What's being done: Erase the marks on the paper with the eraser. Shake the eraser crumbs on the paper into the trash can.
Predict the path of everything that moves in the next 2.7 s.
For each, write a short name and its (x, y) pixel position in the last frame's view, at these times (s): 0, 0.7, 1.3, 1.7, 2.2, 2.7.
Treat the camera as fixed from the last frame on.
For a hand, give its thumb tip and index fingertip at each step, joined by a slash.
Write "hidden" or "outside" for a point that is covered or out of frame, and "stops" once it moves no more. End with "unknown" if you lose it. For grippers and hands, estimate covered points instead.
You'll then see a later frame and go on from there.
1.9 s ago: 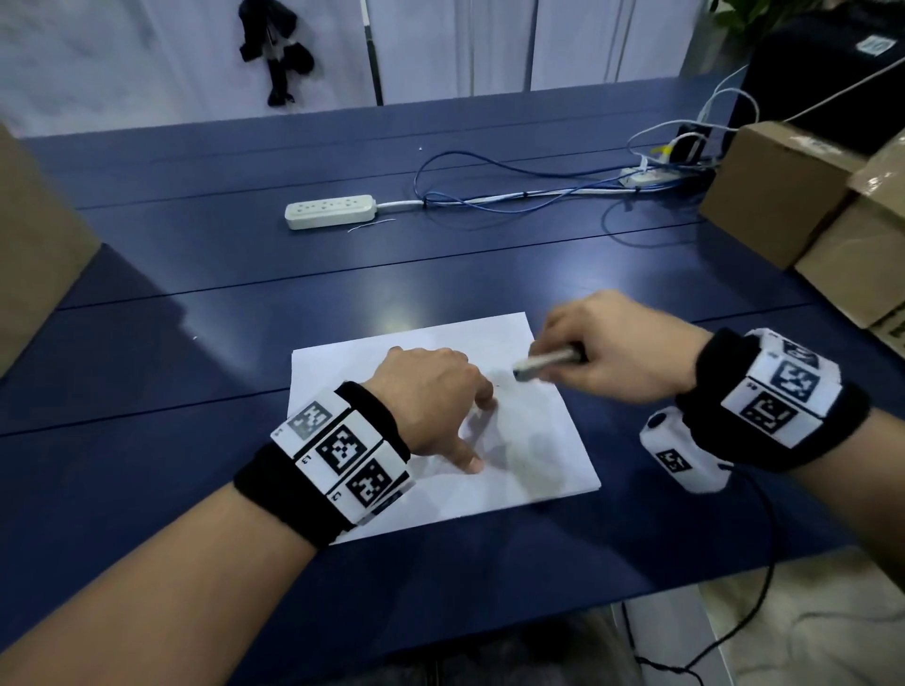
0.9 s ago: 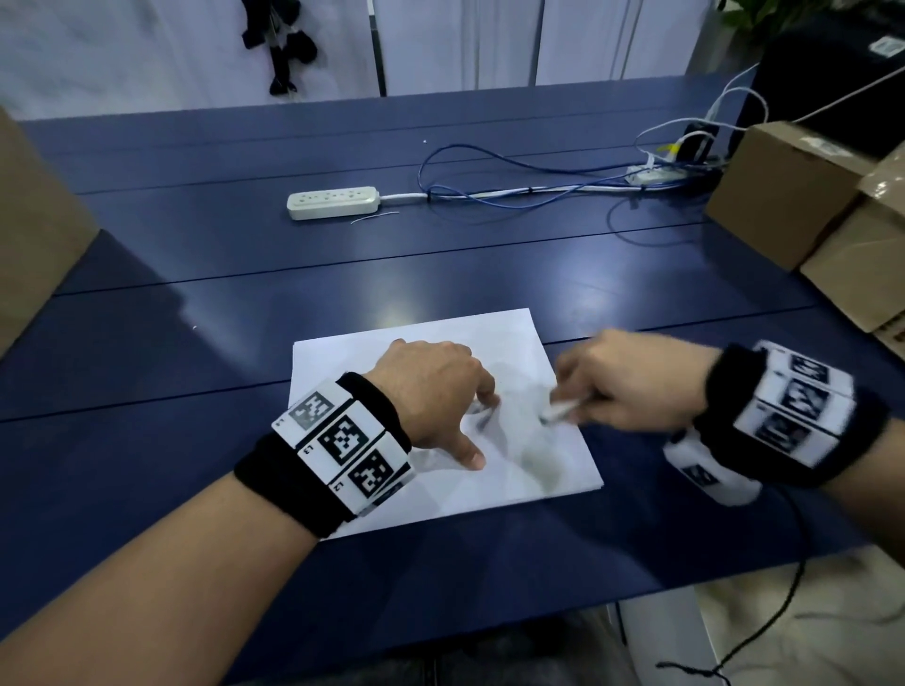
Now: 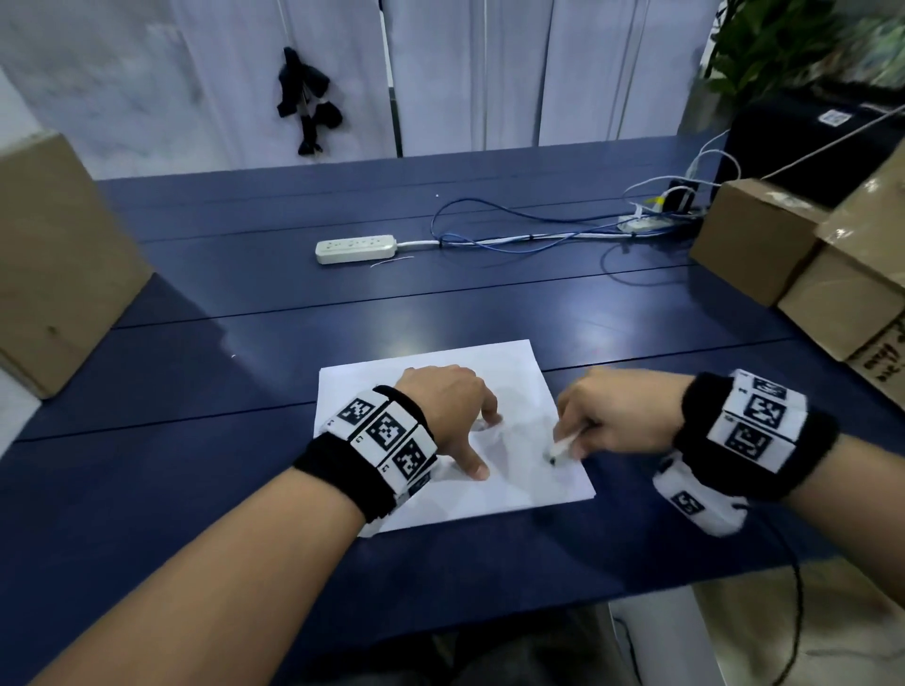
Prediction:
white eraser: (564, 447) (550, 451) (560, 421) (622, 377) hidden hidden
left hand: (487, 475)/(492, 420) (483, 479)/(491, 420) (484, 472)/(494, 413) (417, 399)/(414, 365) (373, 453)/(323, 447) (375, 465)/(331, 449)
right hand: (568, 458)/(559, 453) (560, 466)/(544, 457) (560, 442)/(547, 430) (637, 395)/(638, 382) (530, 388)/(545, 390) (511, 384)/(522, 373)

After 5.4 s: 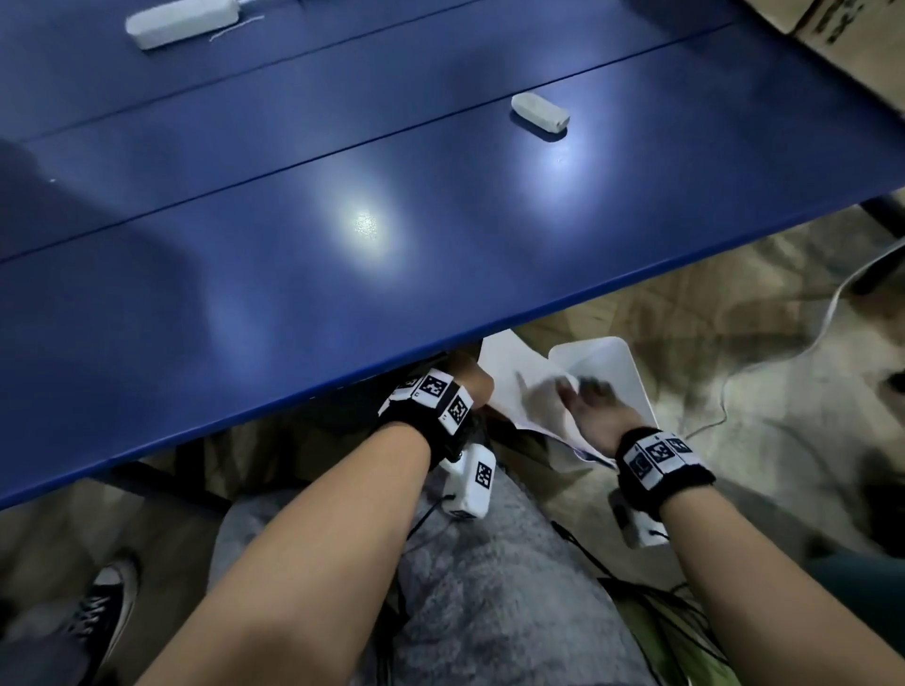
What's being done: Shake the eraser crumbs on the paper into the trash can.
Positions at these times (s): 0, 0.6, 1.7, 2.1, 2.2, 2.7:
white sheet of paper: (529, 385) (533, 381) (541, 382) (541, 372) (541, 370) (551, 369)
left hand: (480, 382)/(468, 372) (492, 377)/(477, 375) (502, 374)/(490, 373) (489, 351)/(474, 342) (492, 348)/(481, 343) (492, 360)/(480, 353)
right hand: (556, 375)/(567, 372) (561, 350)/(563, 344) (563, 338)/(565, 324) (569, 379)/(581, 381) (560, 349)/(560, 343) (587, 370)/(587, 367)

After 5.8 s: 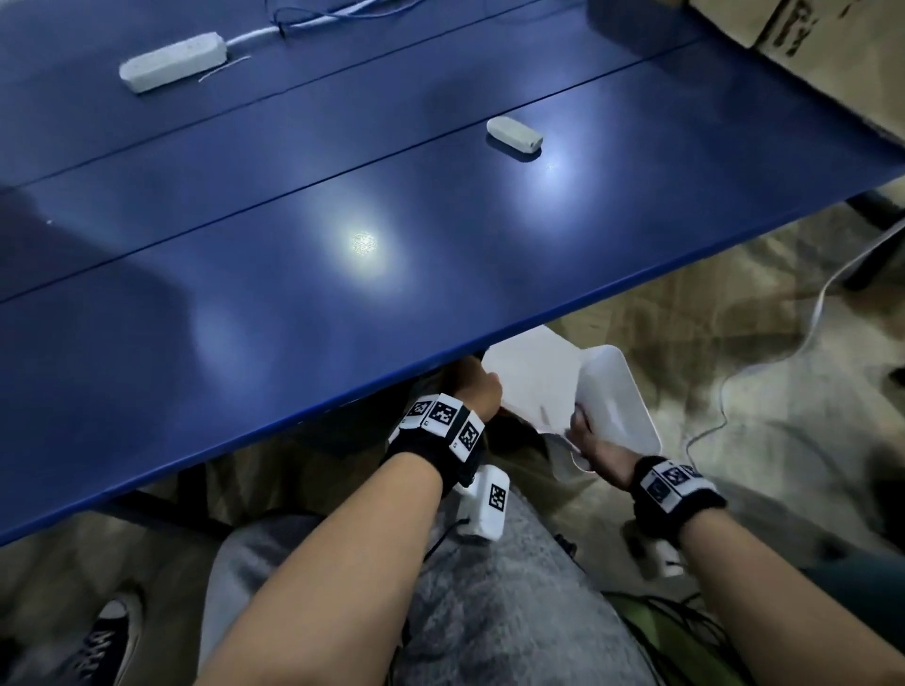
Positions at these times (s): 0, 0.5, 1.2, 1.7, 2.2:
white sheet of paper: (539, 376) (527, 380) (554, 392) (498, 479) (267, 178)
left hand: (493, 375)/(473, 364) (496, 379)/(478, 377) (484, 387)/(455, 378) (326, 514)/(336, 544) (113, 199)/(102, 223)

